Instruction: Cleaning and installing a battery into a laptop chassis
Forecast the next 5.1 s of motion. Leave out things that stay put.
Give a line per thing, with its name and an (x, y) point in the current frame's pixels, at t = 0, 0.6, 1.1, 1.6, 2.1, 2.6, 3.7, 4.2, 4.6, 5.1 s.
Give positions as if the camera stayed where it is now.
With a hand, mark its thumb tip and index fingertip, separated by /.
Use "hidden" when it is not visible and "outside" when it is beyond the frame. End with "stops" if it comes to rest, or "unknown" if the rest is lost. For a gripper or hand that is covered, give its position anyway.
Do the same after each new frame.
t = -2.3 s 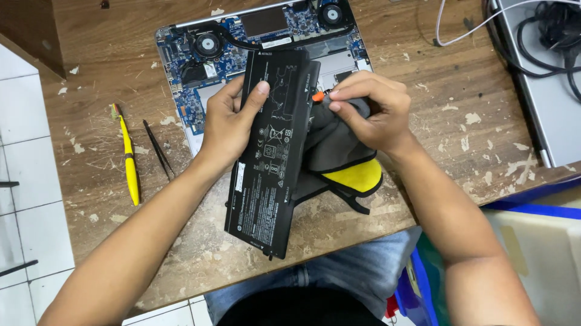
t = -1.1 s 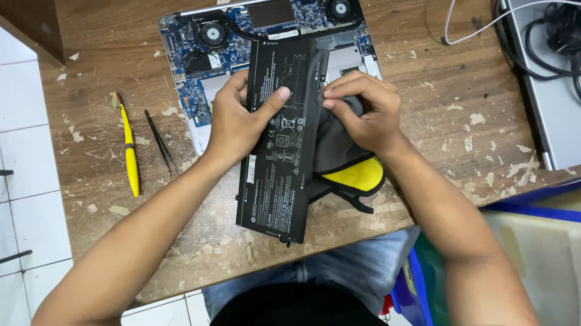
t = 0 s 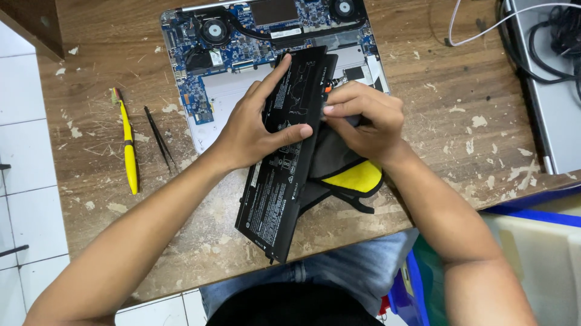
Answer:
black laptop battery: (285, 154) (286, 157) (282, 157) (283, 157) (283, 157) (282, 154) (274, 148) (255, 142) (226, 130) (226, 126)
grey and yellow cleaning cloth: (341, 158) (341, 158) (336, 165) (338, 164) (338, 162) (338, 157) (319, 195) (289, 170) (255, 175) (255, 182)
left hand: (311, 128)/(287, 55) (312, 131)/(289, 56) (307, 127)/(283, 54) (308, 128)/(285, 52) (307, 126)/(285, 51) (305, 121)/(279, 51) (290, 105)/(267, 45) (254, 96)/(251, 40) (216, 68)/(258, 75) (210, 64)/(281, 75)
right hand: (320, 110)/(327, 113) (331, 100)/(324, 104) (319, 118)/(323, 124) (319, 114)/(327, 119) (322, 100)/(332, 104) (325, 99)/(331, 90) (293, 151)/(301, 144) (265, 114)/(271, 104) (226, 105)/(224, 101) (219, 119)/(215, 116)

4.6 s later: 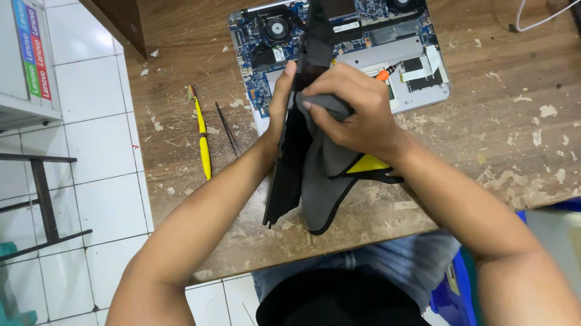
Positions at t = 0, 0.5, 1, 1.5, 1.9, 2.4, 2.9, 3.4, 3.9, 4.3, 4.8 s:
black laptop battery: (296, 122) (295, 118) (306, 124) (306, 125) (307, 125) (307, 122) (307, 127) (316, 132) (320, 135) stops
grey and yellow cleaning cloth: (332, 163) (331, 169) (344, 177) (354, 184) (367, 182) (356, 184) (345, 166) (351, 162) (356, 162) (362, 156) (370, 152)
left hand: (291, 64)/(329, 69) (285, 60)/(350, 68) (292, 70)/(355, 73) (286, 72)/(352, 72) (285, 72)/(350, 70) (282, 71)/(347, 66) (297, 66)/(324, 80) (316, 73)/(362, 81) (326, 81)/(360, 86) (321, 80)/(364, 82) (318, 84)/(357, 74)
right hand: (306, 97)/(306, 94) (297, 111)/(295, 108) (296, 120)/(291, 118) (288, 158)/(280, 155) (300, 157)/(297, 158) (283, 154)/(279, 153) (306, 95)/(310, 93) (329, 79)/(335, 79) (338, 79)/(343, 84) (350, 74)/(355, 78) (357, 73)/(359, 70)

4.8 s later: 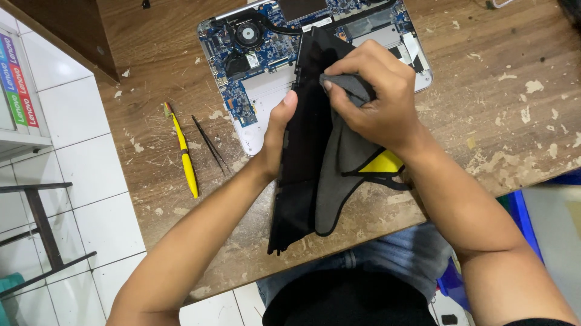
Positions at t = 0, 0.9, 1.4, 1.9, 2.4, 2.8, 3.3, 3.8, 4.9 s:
black laptop battery: (304, 143) (307, 158) (305, 153) (303, 155) (306, 162) (303, 161) (305, 157) stops
grey and yellow cleaning cloth: (351, 156) (365, 146) (367, 155) (373, 158) (380, 130) (373, 153) (381, 136) stops
left hand: (290, 92)/(331, 76) (314, 100)/(340, 103) (306, 89)/(335, 80) (307, 91)/(326, 88) (314, 102)/(337, 105) (314, 96)/(328, 75) (312, 96)/(341, 101) (317, 96)/(348, 94) (316, 98)/(349, 106)
right hand: (329, 76)/(330, 74) (348, 62)/(352, 67) (331, 94)/(327, 88) (319, 109)/(318, 103) (365, 46)/(369, 46) (329, 97)/(329, 88) (360, 61)/(362, 60) (354, 61)/(358, 60) (357, 60)/(362, 59)

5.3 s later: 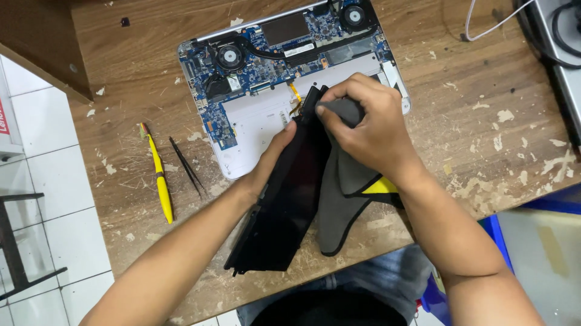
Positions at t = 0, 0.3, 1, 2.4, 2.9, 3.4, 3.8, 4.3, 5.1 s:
grey and yellow cleaning cloth: (350, 177) (350, 188) (356, 170) (356, 179) (360, 165) (355, 175) (356, 191) (359, 185) (356, 191)
left hand: (296, 124)/(328, 128) (293, 121)/(316, 128) (299, 122)/(334, 123) (298, 119)/(332, 120) (299, 121)/(333, 122) (304, 120)/(326, 124) (311, 123)/(331, 125) (303, 121)/(330, 126) (301, 117)/(330, 115)
right hand: (319, 107)/(324, 105) (306, 129)/(307, 125) (337, 90)/(342, 91) (321, 111)/(324, 107) (343, 82)/(349, 82) (320, 102)/(328, 100) (305, 134)/(305, 131) (315, 121)/(320, 118) (300, 132)/(302, 126)

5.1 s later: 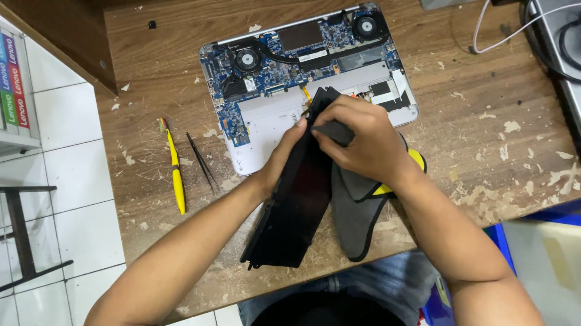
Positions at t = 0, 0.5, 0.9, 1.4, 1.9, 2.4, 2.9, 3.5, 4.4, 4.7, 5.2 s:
black laptop battery: (298, 183) (297, 182) (299, 181) (303, 182) (301, 183) (299, 180) (300, 181) (296, 179) (297, 175) (301, 168) (295, 167)
grey and yellow cleaning cloth: (363, 190) (363, 188) (364, 186) (366, 172) (365, 179) (364, 187) (364, 173) (371, 186) (378, 172) (383, 171) (377, 177)
left hand: (312, 118)/(340, 118) (310, 120)/(335, 116) (318, 121)/(344, 128) (315, 119)/(341, 127) (315, 116)/(345, 129) (313, 124)/(339, 130) (322, 121)/(347, 127) (310, 125)/(335, 130) (297, 123)/(342, 139) (280, 118)/(346, 129) (270, 116)/(333, 124)
right hand: (311, 132)/(313, 126) (314, 130)/(319, 125) (320, 127)/(324, 120) (338, 97)/(344, 95) (330, 111)/(337, 107) (319, 128)/(323, 122) (337, 97)/(340, 97) (322, 129)/(324, 123) (350, 99)/(353, 96) (362, 101)/(365, 97) (340, 119)/(343, 116)

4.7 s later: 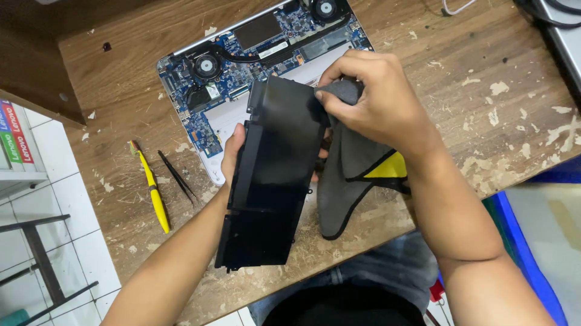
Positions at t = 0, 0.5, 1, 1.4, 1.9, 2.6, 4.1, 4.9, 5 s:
grey and yellow cleaning cloth: (355, 163) (348, 170) (343, 165) (341, 168) (330, 168) (328, 182) (329, 161) (325, 180) (324, 181)
left hand: (239, 124)/(314, 123) (232, 123)/(301, 119) (240, 123)/(309, 131) (244, 123)/(311, 141) (262, 117)/(318, 142) (264, 116)/(311, 126) (267, 121)/(312, 152) (262, 117)/(309, 130) (260, 118)/(307, 132)
right hand: (322, 92)/(324, 88) (300, 116)/(302, 113) (301, 89)/(306, 86) (286, 100)/(289, 97) (292, 88)/(295, 90) (266, 137)/(268, 134) (301, 82)/(305, 82) (264, 128)/(268, 124) (264, 125)/(268, 122)

